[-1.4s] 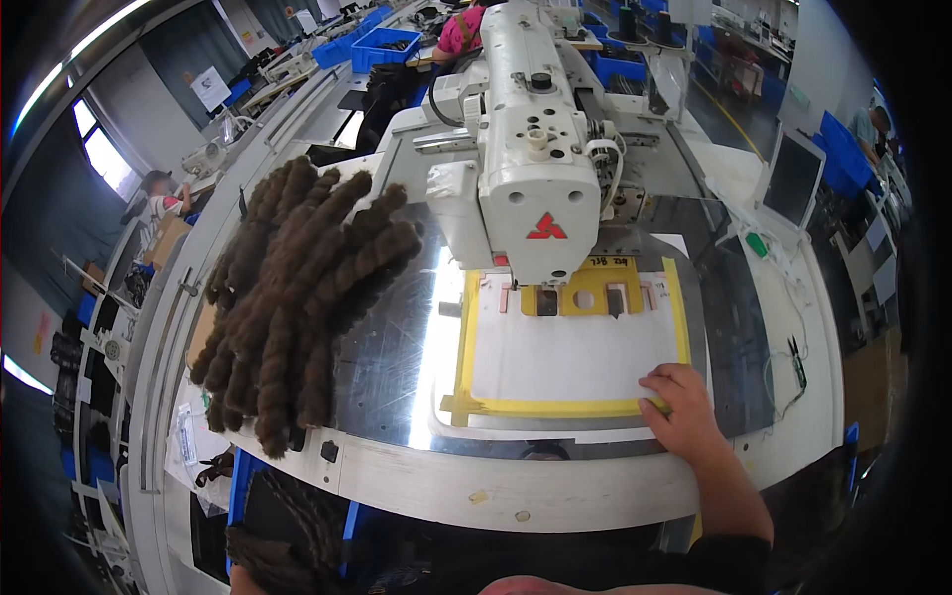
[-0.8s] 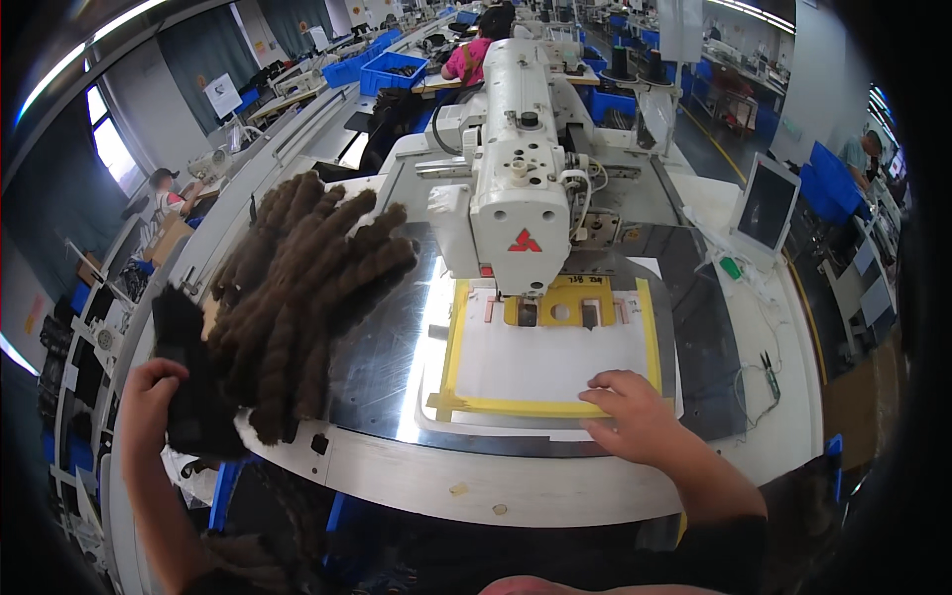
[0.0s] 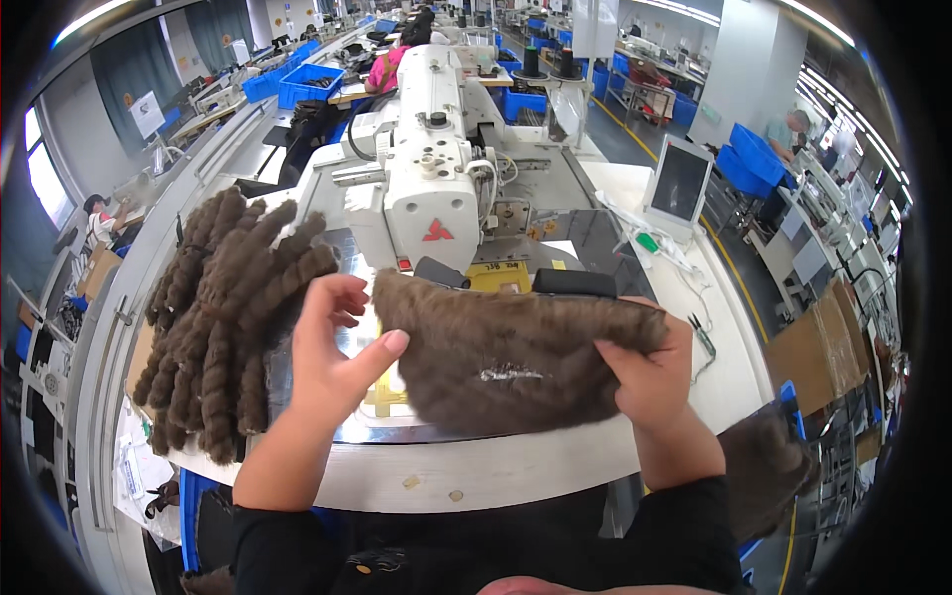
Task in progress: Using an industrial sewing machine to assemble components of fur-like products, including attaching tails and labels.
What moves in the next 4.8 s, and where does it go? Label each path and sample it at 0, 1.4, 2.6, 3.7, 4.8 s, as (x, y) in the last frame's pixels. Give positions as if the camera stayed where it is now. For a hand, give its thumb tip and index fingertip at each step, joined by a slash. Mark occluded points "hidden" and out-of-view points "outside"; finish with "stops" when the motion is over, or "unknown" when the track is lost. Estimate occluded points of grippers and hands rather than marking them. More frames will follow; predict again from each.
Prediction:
brown chevron fur panel with silver emblem: (509, 361) (478, 424) (478, 373) (491, 354) (496, 350)
left hand: (397, 329)/(349, 264) (410, 321)/(408, 334) (419, 346)/(402, 327) (415, 328)/(409, 310) (416, 330)/(415, 314)
right hand: (593, 342)/(589, 311) (557, 317)/(567, 328) (555, 320)/(558, 308) (542, 313)/(539, 296) (541, 322)/(541, 302)

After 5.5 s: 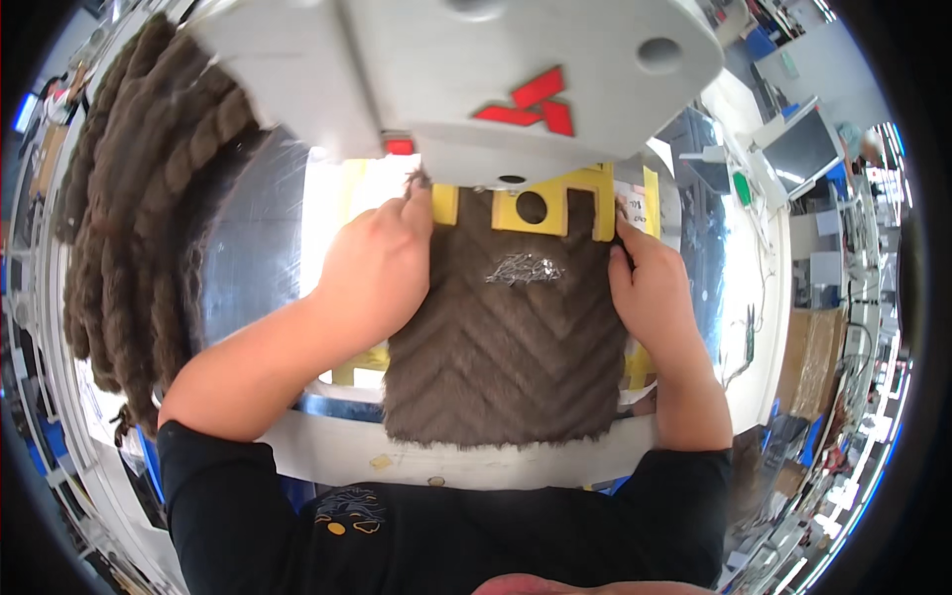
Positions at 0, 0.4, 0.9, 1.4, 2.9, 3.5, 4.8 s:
brown chevron fur panel with silver emblem: (509, 320) (512, 320) (509, 321) (513, 319) (491, 356) stops
twisted brown fur strip: hidden hidden hidden hidden (33, 198) (554, 295) (578, 368)
right hand: (618, 251)/(616, 220) (621, 247)/(618, 215) (619, 256)/(617, 217) (622, 251)/(619, 210) (616, 305)/(645, 231) (656, 322)/(674, 271) (604, 361)/(602, 353)

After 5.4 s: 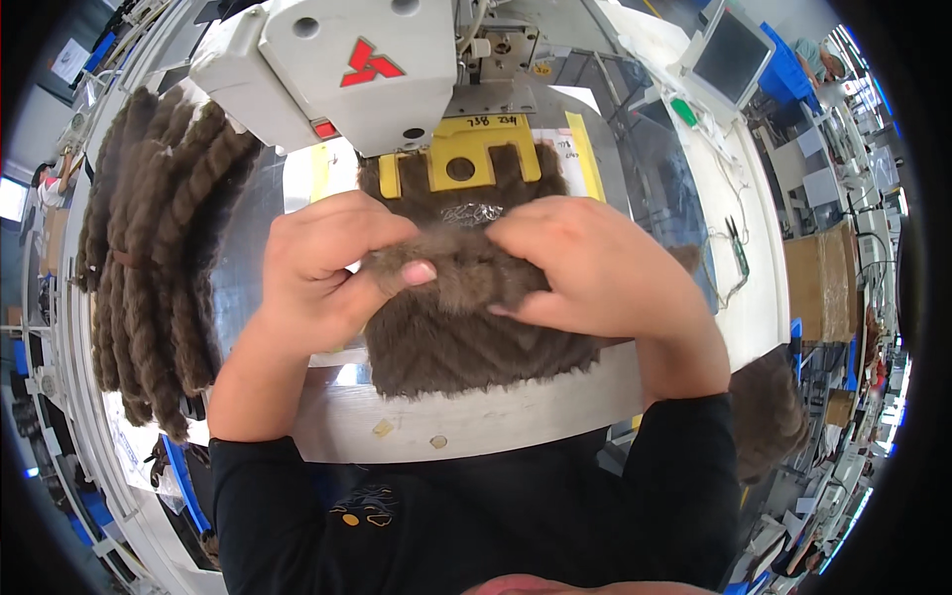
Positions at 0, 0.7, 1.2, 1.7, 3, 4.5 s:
twisted brown fur strip: (513, 272) (488, 281) (493, 296) (472, 278) (460, 287) (453, 296)
left hand: (431, 278)/(415, 243) (435, 213)/(427, 206) (440, 204)/(436, 227) (393, 201)/(389, 191) (410, 238)/(420, 203) (397, 220)/(416, 195)
right hand: (529, 278)/(530, 261) (476, 268)/(503, 249) (466, 251)/(447, 245) (441, 220)/(431, 198) (462, 201)/(434, 173) (452, 201)/(421, 187)

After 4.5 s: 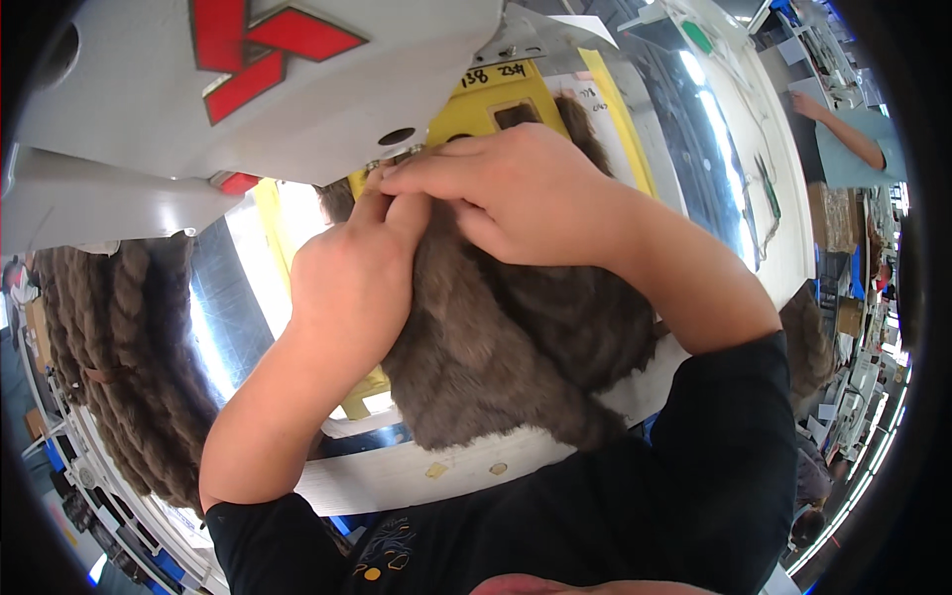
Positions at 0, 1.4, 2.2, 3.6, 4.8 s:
twisted brown fur strip: (488, 327) (473, 325) (497, 331) (499, 315) (457, 339)
left hand: (388, 237)/(404, 197) (384, 231)/(388, 207) (412, 285)/(437, 217) (407, 238)/(419, 201) (343, 258)/(372, 156)
right hand: (458, 201)/(412, 191) (456, 192)/(446, 186) (452, 182)/(432, 173) (457, 127)/(423, 127) (457, 187)/(410, 182)

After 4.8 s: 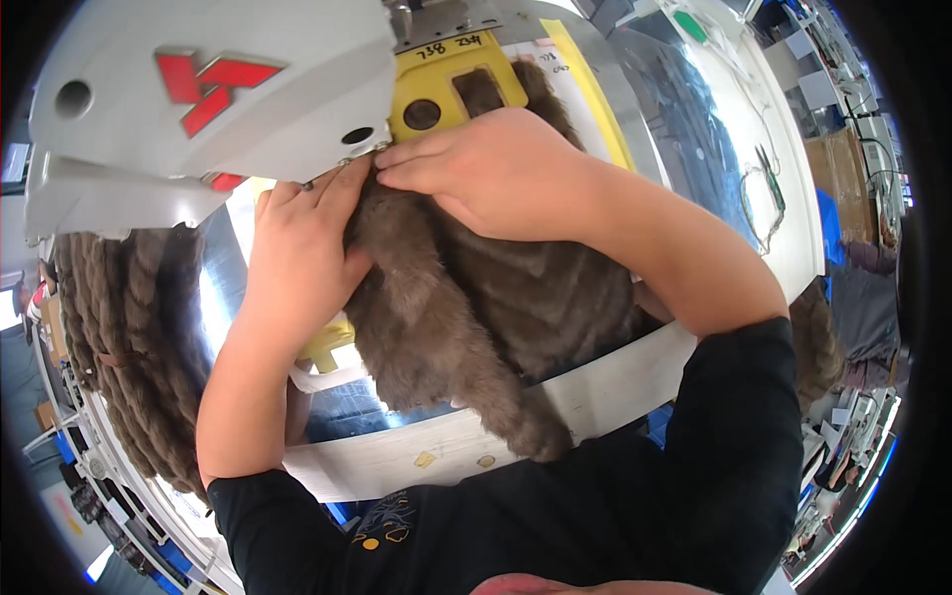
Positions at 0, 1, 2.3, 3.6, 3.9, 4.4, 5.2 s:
twisted brown fur strip: (443, 327) (415, 339) (408, 332) (276, 319) (226, 348) (252, 412) (373, 404)
left hand: (338, 250)/(362, 154) (312, 237)/(337, 165) (304, 236)/(332, 158) (271, 406)/(269, 394) (182, 456)/(163, 428) (244, 549)/(212, 540) (400, 432)/(387, 400)
right hand: (440, 180)/(397, 177) (407, 201)/(401, 206) (426, 210)/(394, 199) (746, 301)/(752, 289) (651, 293)/(651, 278) (584, 342)/(575, 327) (409, 474)/(438, 465)

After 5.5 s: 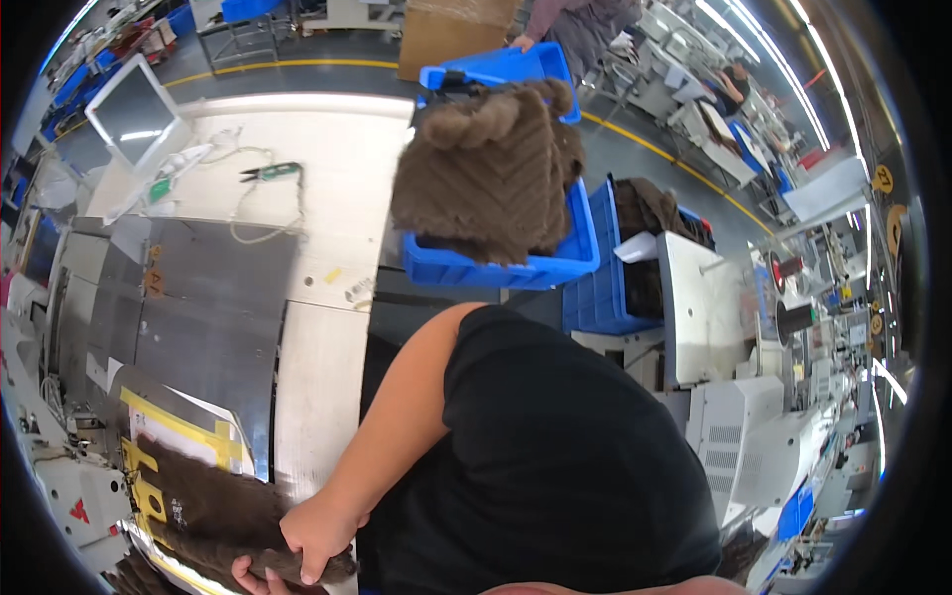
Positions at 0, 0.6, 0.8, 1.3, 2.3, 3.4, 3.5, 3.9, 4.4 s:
twisted brown fur strip: (238, 555) (240, 554) (233, 548) (228, 556) (242, 553) (240, 522) (240, 522) (240, 513) (242, 522)
left hand: (264, 564)/(243, 557) (271, 568)/(236, 561) (321, 580)/(272, 552) (292, 543)/(266, 531) (287, 545)/(254, 539) (243, 523)/(235, 511) (243, 524)/(235, 512) (247, 517)/(236, 494) (246, 520)/(240, 504)
right hand: (311, 579)/(328, 567) (333, 565)/(339, 543) (342, 548)/(337, 537) (289, 530)/(270, 513) (285, 527)/(248, 524) (249, 519)/(245, 503) (249, 518)/(245, 504) (251, 524)/(244, 505) (252, 526)/(245, 509)

